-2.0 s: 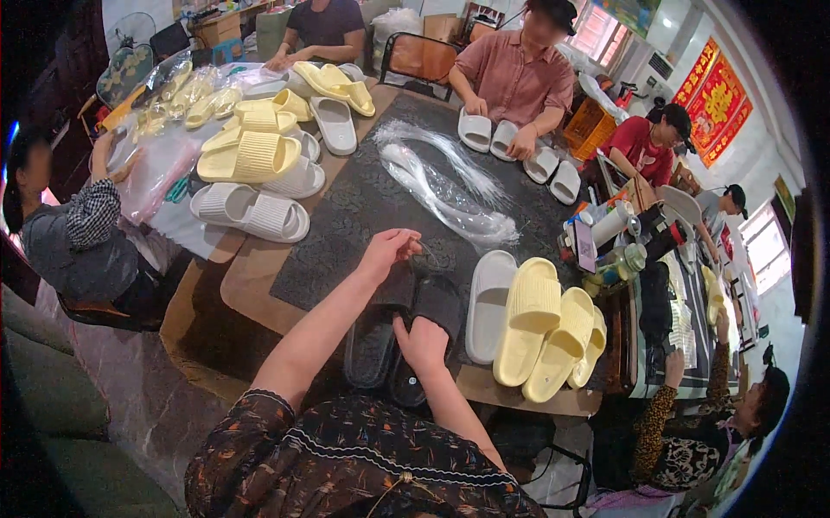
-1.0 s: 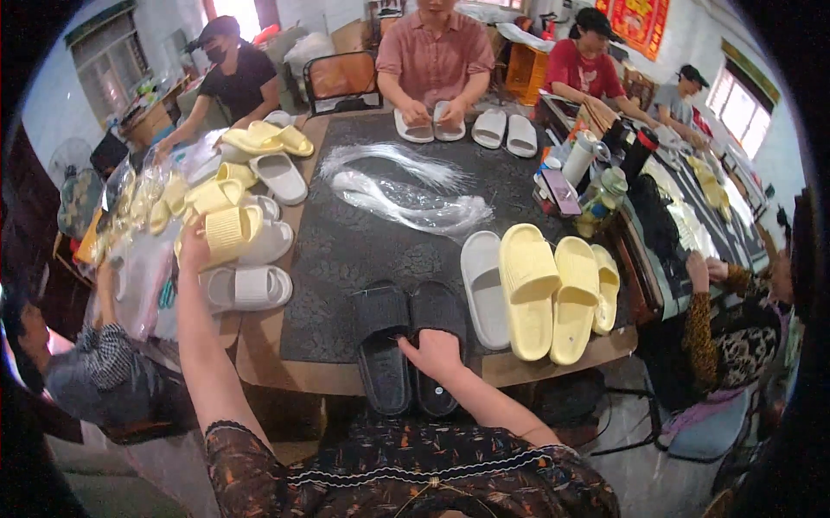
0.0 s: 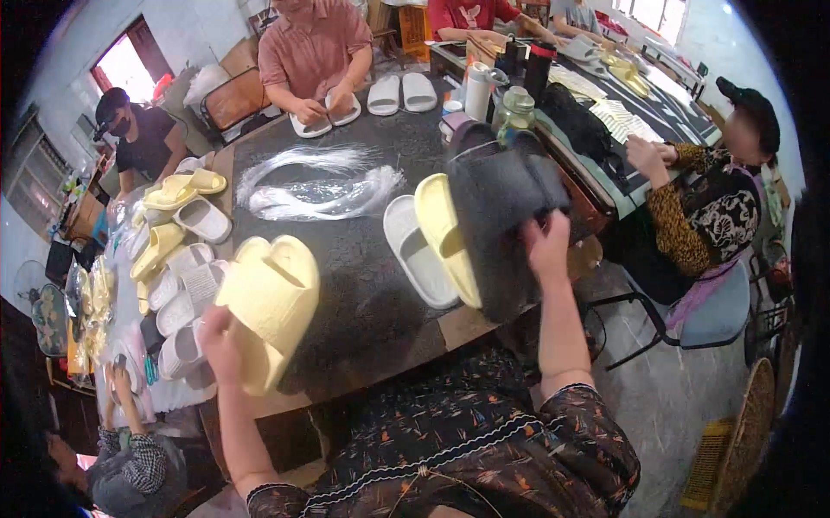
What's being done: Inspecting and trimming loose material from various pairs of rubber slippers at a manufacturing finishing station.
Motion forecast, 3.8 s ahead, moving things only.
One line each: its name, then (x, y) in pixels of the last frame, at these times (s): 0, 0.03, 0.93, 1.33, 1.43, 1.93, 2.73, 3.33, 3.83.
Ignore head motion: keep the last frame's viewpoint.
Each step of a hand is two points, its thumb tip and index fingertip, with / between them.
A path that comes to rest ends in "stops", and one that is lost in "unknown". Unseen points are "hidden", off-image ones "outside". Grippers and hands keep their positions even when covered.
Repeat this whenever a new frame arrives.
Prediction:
pair of black slippers: (506, 214) (522, 181) (548, 208) (548, 208) (548, 208) (548, 208) (548, 208) hidden hidden
yellow slipper: (249, 291) (260, 293) (307, 301) (317, 325) (327, 334) (346, 351) stops
yellow slipper: (283, 304) (294, 309) (357, 294) (366, 303) (376, 311) (389, 325) stops
left hand: (235, 316)/(232, 311) (245, 319)/(243, 313) (326, 291)/(305, 277) (326, 279)/(319, 270) (336, 289)/(325, 281) (354, 276)/(347, 278) (334, 262)/(336, 263) (343, 269)/(342, 265) (339, 268)/(339, 264)
right hand: (519, 224)/(530, 217) (533, 208)/(543, 211) (400, 301)/(395, 276) (385, 281)/(363, 263) (395, 288)/(370, 271) (410, 304)/(383, 287) (350, 269)/(352, 259) (353, 266)/(355, 266) (355, 260)/(357, 262)

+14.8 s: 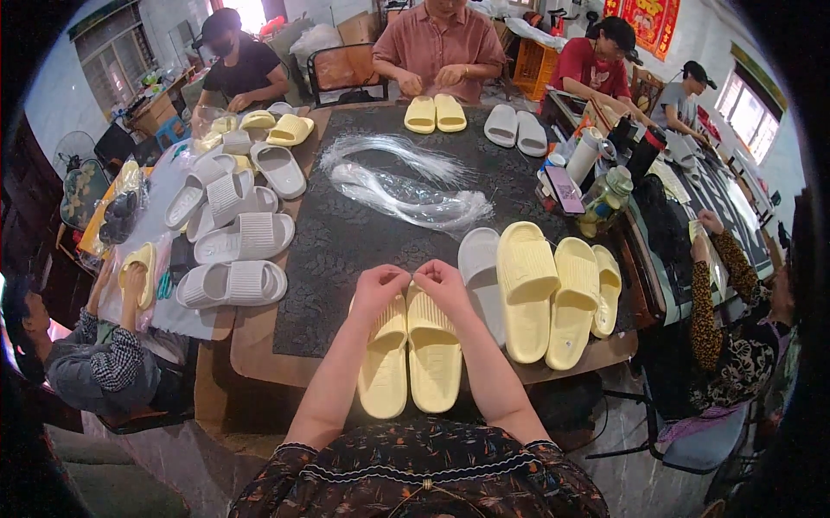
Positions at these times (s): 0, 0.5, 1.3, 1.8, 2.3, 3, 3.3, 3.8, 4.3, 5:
yellow slipper: (433, 350) (433, 350) (433, 350) (433, 350) (433, 350) (433, 350) (433, 350) (433, 350) (433, 350) (430, 328)
grey slipper: (209, 284) (209, 284) (209, 284) (209, 284) (209, 284) (209, 284) (209, 284) (209, 284) (209, 284) (219, 297)
left hand: (407, 277)/(405, 276) (394, 268)/(395, 269) (407, 279)/(407, 280) (396, 269)/(397, 268) (402, 274)/(403, 273) (402, 273)/(404, 271) (402, 274)/(404, 272) (394, 267)/(395, 269) (369, 252)/(362, 239) (230, 289)/(224, 289)
right hand: (416, 277)/(418, 275) (418, 274)/(420, 273) (413, 278)/(416, 277) (418, 276)/(421, 275) (415, 277)/(418, 276) (416, 275)/(419, 274) (415, 274)/(418, 273) (417, 274)/(420, 274) (415, 338)/(423, 335) (402, 342)/(417, 340)

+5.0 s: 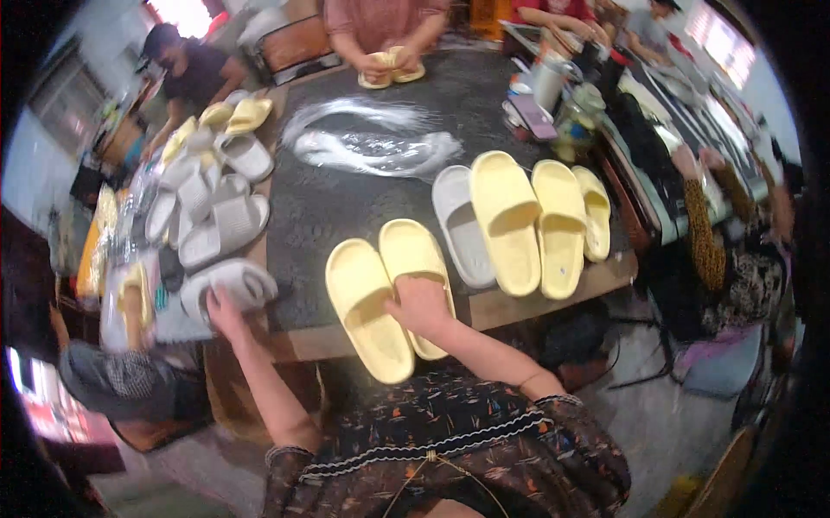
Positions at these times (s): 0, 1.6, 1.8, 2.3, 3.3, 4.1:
yellow slipper: (367, 308) (585, 207) stops
yellow slipper: (415, 278) (622, 201) stops
grey slipper: (210, 295) (354, 266) (352, 273) (348, 301) (360, 287) (361, 288)
grey slipper: (246, 284) (407, 247) (407, 251) (408, 289) (409, 274) (409, 274)
clear plastic string: hidden hidden hidden hidden (457, 138) (609, 107)
left hand: (218, 285)/(213, 286) (366, 284)/(333, 258) (355, 286)/(331, 261) (338, 289)/(348, 268) (372, 264)/(376, 247) (372, 262)/(375, 244)
right hand: (389, 297)/(405, 292) (383, 275)/(392, 234) (394, 274)/(393, 233) (412, 278)/(377, 270) (459, 132)/(470, 134) (646, 85)/(626, 91)

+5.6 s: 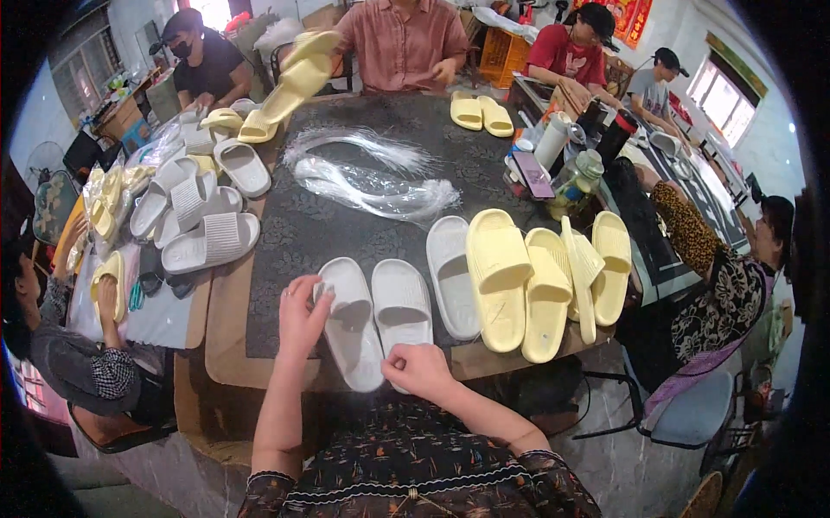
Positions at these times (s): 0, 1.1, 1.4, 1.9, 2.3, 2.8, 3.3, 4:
grey slipper: (349, 324) (348, 337) (338, 348) stops
grey slipper: (403, 317) (403, 317) (403, 317) (403, 317) (403, 317) (410, 328) (410, 327) (408, 345)
clear plastic string: (381, 363) (353, 308) (350, 296) (423, 285) (400, 298) (392, 324) (392, 320) (364, 269)
left hand: (330, 296)/(322, 284) (356, 269)/(352, 270) (340, 237)/(347, 245) (367, 241)/(372, 242) (374, 249)/(379, 252) (391, 272)/(392, 277) (395, 281)/(402, 278) (353, 258)/(361, 251)
right hand: (385, 364)/(393, 365) (354, 319)/(364, 323) (361, 336)/(368, 335) (467, 328)/(467, 329) (418, 328)/(418, 334) (400, 324)/(402, 322) (400, 317)/(401, 318) (372, 272)/(378, 268)

